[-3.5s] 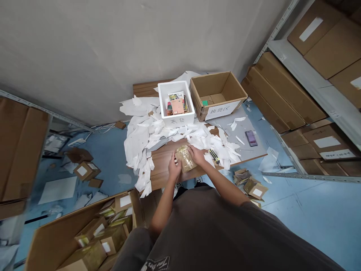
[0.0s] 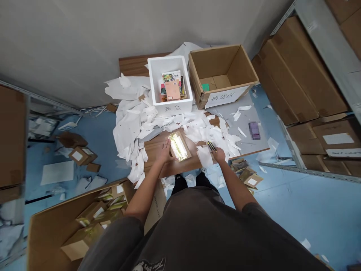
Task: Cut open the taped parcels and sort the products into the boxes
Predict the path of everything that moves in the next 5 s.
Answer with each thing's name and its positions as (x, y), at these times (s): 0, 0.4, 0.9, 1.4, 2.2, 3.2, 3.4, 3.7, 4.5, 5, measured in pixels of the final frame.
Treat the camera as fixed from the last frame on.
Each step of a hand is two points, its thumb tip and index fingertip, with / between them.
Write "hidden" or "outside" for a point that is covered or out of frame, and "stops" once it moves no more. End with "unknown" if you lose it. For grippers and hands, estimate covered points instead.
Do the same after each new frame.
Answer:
small taped cardboard parcel: (179, 147) (181, 149) (181, 150) (181, 150) (180, 149) (183, 149) (183, 149) (186, 151) (180, 157) (180, 156)
yellow and black utility knife: (212, 147) (212, 146) (216, 144) (202, 145) (178, 146) (190, 163) (198, 160) (201, 151) (200, 160) (200, 160)

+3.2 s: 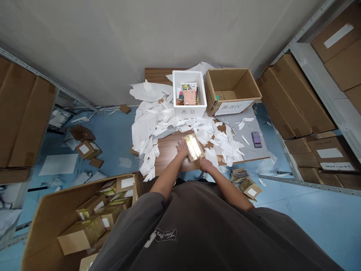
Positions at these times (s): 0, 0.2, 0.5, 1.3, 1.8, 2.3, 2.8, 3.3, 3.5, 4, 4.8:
small taped cardboard parcel: (193, 148) (193, 148) (196, 149) (190, 153) (191, 153) (191, 153) stops
yellow and black utility knife: (200, 159) (208, 157) (210, 150) (208, 157) (208, 156) (205, 154) (206, 158) (209, 160) (208, 160) (208, 162) (209, 159)
right hand: (200, 168)/(199, 159) (206, 161)/(209, 152) (201, 154)/(210, 147) (208, 158)/(207, 159) (208, 157)/(209, 159) (204, 159)/(207, 155) (212, 163)/(210, 161) (213, 165)/(213, 163) (212, 164)/(213, 161) (210, 167)/(211, 165) (212, 163)/(212, 162)

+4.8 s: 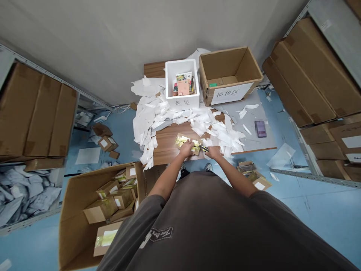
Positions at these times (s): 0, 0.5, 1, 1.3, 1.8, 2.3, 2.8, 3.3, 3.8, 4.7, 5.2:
yellow and black utility knife: (204, 149) (203, 148) (202, 148) (202, 148) (206, 149) (209, 151) (206, 151) (202, 151) (205, 149) (198, 135) (201, 148)
left hand: (191, 155)/(193, 148) (196, 154)/(195, 143) (195, 155)/(196, 147) (195, 155)/(196, 146) (195, 154)/(195, 147) (195, 149)/(193, 137) (194, 145)/(192, 136) (193, 145)/(193, 137) (193, 144)/(193, 137) (186, 147)/(181, 141) (186, 151)/(191, 149)

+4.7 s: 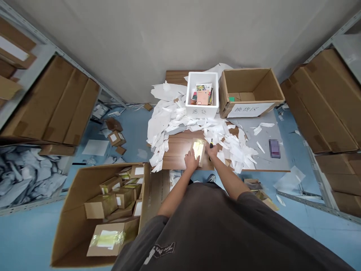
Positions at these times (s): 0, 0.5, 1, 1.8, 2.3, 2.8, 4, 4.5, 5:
yellow and black utility knife: (211, 145) (213, 158) (212, 148) (210, 159) (214, 168) (213, 163) (213, 157) (219, 162) (209, 161)
left hand: (198, 156)/(193, 148) (198, 159)/(203, 158) (199, 163)/(203, 153) (198, 163)/(201, 154) (202, 162)/(203, 154) (201, 154)/(201, 145) (201, 153)/(197, 147) (205, 160)/(198, 148) (196, 153)/(196, 152)
right hand: (206, 146)/(211, 146) (207, 159)/(214, 158) (207, 150)/(212, 149) (211, 161)/(213, 162) (207, 166)/(212, 169) (214, 162)/(212, 165) (206, 155)/(211, 154) (213, 154)/(212, 156) (206, 155)/(205, 153)

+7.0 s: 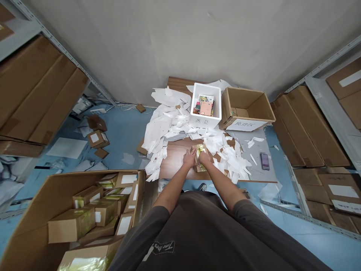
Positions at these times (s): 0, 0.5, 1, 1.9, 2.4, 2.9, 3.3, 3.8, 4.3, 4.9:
small taped cardboard parcel: (201, 157) (202, 158) (202, 162) (200, 163) (201, 161) (203, 160) (201, 163) stops
yellow and black utility knife: (200, 152) (209, 173) (218, 168) (219, 170) (218, 169) (225, 178) (224, 172) (217, 174) (221, 177) (216, 173)
left hand: (198, 166)/(198, 149) (199, 167)/(198, 150) (203, 169)/(195, 156) (203, 174)/(208, 163) (202, 174)/(208, 164) (200, 172)/(208, 165) (202, 175)/(207, 167) (202, 176)/(206, 168) (205, 167)/(208, 158) (206, 162)/(204, 155)
right hand: (198, 160)/(201, 154) (205, 179)/(205, 176) (210, 166)/(215, 167) (216, 168)/(218, 173) (214, 170)/(220, 172) (220, 180)/(224, 180) (223, 171)/(227, 176) (214, 173)/(219, 178) (219, 175)/(221, 182) (215, 174)/(215, 172)

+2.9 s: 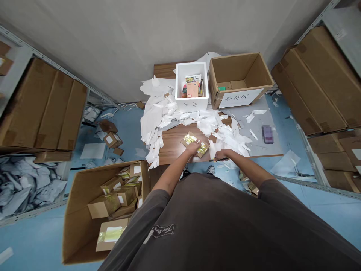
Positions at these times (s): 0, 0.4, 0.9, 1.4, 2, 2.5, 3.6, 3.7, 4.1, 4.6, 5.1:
yellow and black utility knife: (218, 159) (216, 153) (210, 156) (215, 158) (210, 155) (210, 153) (212, 143) (211, 150) (210, 141) (210, 153) (209, 153)
left hand: (193, 156)/(201, 148) (196, 159)/(200, 151) (196, 159)/(200, 152) (198, 151)/(200, 142) (199, 146)/(197, 139) (200, 148)/(198, 140) (194, 154)/(201, 150) (193, 153)/(200, 152) (197, 158)/(200, 150) (198, 159)/(200, 146) (198, 161)/(200, 147)
right hand: (213, 161)/(218, 160) (215, 152)/(219, 157) (207, 156)/(212, 159) (212, 156)/(215, 163) (208, 156)/(209, 155) (209, 154)/(211, 152) (206, 144)/(210, 143) (205, 150)/(209, 150) (204, 144)/(209, 141) (209, 155)/(210, 156) (208, 156)/(213, 157)

